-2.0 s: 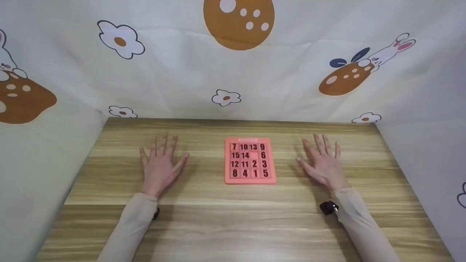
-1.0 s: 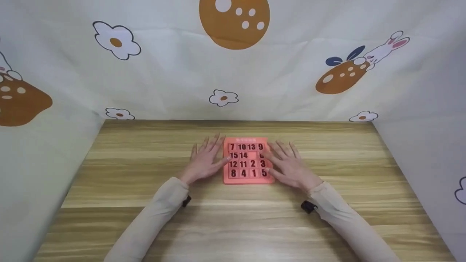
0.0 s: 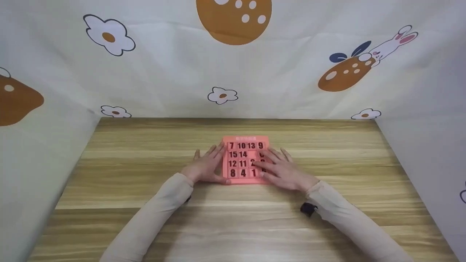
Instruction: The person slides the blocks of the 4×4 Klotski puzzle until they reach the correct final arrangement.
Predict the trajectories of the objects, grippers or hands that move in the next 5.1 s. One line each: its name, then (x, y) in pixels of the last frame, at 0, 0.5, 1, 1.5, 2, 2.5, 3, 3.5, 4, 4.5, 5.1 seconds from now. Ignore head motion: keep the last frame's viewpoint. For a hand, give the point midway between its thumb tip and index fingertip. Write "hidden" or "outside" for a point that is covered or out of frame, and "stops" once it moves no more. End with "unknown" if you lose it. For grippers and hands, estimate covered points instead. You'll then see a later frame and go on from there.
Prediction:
pink number 1 tile: (253, 172) (253, 172) (253, 172) (253, 164) (253, 164) (253, 164) (253, 164) (252, 164) (243, 164) (243, 164) (242, 154)
pink number 4 tile: (243, 172) (243, 172) (243, 172) (243, 172) (254, 173) stops
pink number 11 tile: (242, 164) (242, 164) (242, 164) (242, 164) (242, 164) (243, 173) stops
right hand: (254, 169) (251, 165) (252, 167) (252, 175) (254, 177) (244, 179) (242, 162) (250, 167) (250, 163) (243, 162) (242, 162)

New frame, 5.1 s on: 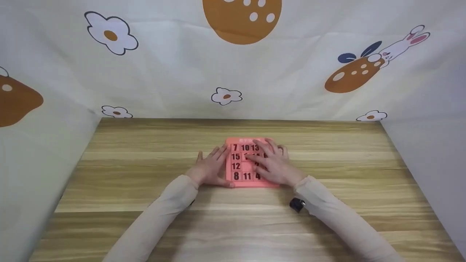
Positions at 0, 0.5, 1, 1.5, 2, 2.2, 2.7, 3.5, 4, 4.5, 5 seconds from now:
pink number 2 tile: (257, 166) (248, 166) (246, 166) (246, 166) (246, 166) (246, 166) (246, 166) (246, 166) (246, 166) (246, 166) (246, 157)
pink number 3 tile: (267, 166) (267, 166) (256, 166) (251, 163) stops
pink number 6 tile: (266, 156) (266, 156) (266, 156) (266, 156) (267, 166) stops
pink number 10 tile: (245, 148) (245, 148) (245, 148) (245, 148) (245, 148) (245, 148) (245, 148) (245, 148) (255, 148) stops
pink number 13 tile: (255, 148) (255, 148) (255, 148) (255, 148) (255, 148) (255, 148) (255, 148) (256, 157) (256, 157) (256, 157) hidden
pink number 14 tile: (256, 156) (256, 156) (256, 156) (256, 156) (256, 156) (265, 156) stops
right hand: (246, 164) (250, 173) (261, 173) (265, 162) (257, 165) (259, 163) (255, 155) (254, 159) (251, 157) (245, 159) (252, 163)

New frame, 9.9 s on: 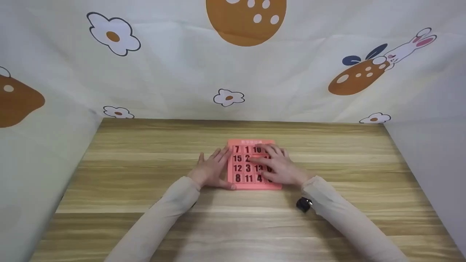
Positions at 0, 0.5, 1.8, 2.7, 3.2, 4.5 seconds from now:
pink number 1 tile: (247, 150) (247, 150) (247, 150) (247, 150) (242, 150) (237, 150)
pink number 2 tile: (248, 159) (258, 159) hidden hidden hidden (256, 149)
pink number 15 tile: (237, 159) (237, 159) (238, 158) (250, 158) stops
right hand: (252, 168) (251, 164) (235, 164) (238, 160) (242, 161) (254, 161)

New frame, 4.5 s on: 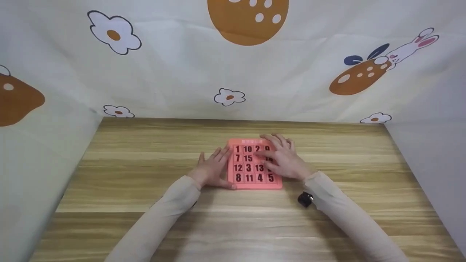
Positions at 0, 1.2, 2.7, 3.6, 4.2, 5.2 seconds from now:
pink number 15 tile: (248, 159) (248, 159) (258, 150) stops
right hand: (255, 161) (248, 156) (259, 161) (250, 167) (249, 168) (250, 174)

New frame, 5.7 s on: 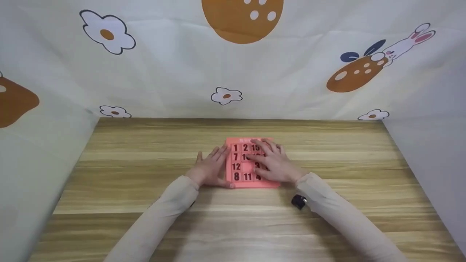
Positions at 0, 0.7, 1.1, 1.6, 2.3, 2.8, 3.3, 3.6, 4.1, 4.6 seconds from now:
pink number 3 tile: (257, 166) (257, 166) (257, 166) (257, 166) (257, 166) (257, 166) (268, 166) stops
pink number 6 tile: (268, 166) (268, 166) (268, 166) (268, 166) (268, 166) (267, 156) (267, 156) (267, 156) (259, 157) (256, 157)
pink number 10 tile: (246, 156) (247, 167) stops
pink number 13 tile: (256, 156) (247, 157) stops
pink number 14 tile: (266, 156) (266, 156) (266, 156) (266, 157) (256, 157) (256, 157) (256, 156) (257, 167) stops
right hand: (247, 166) (247, 166) (258, 173) (265, 165) (271, 170) (260, 173) (256, 166) (261, 169) (258, 168) (265, 167)

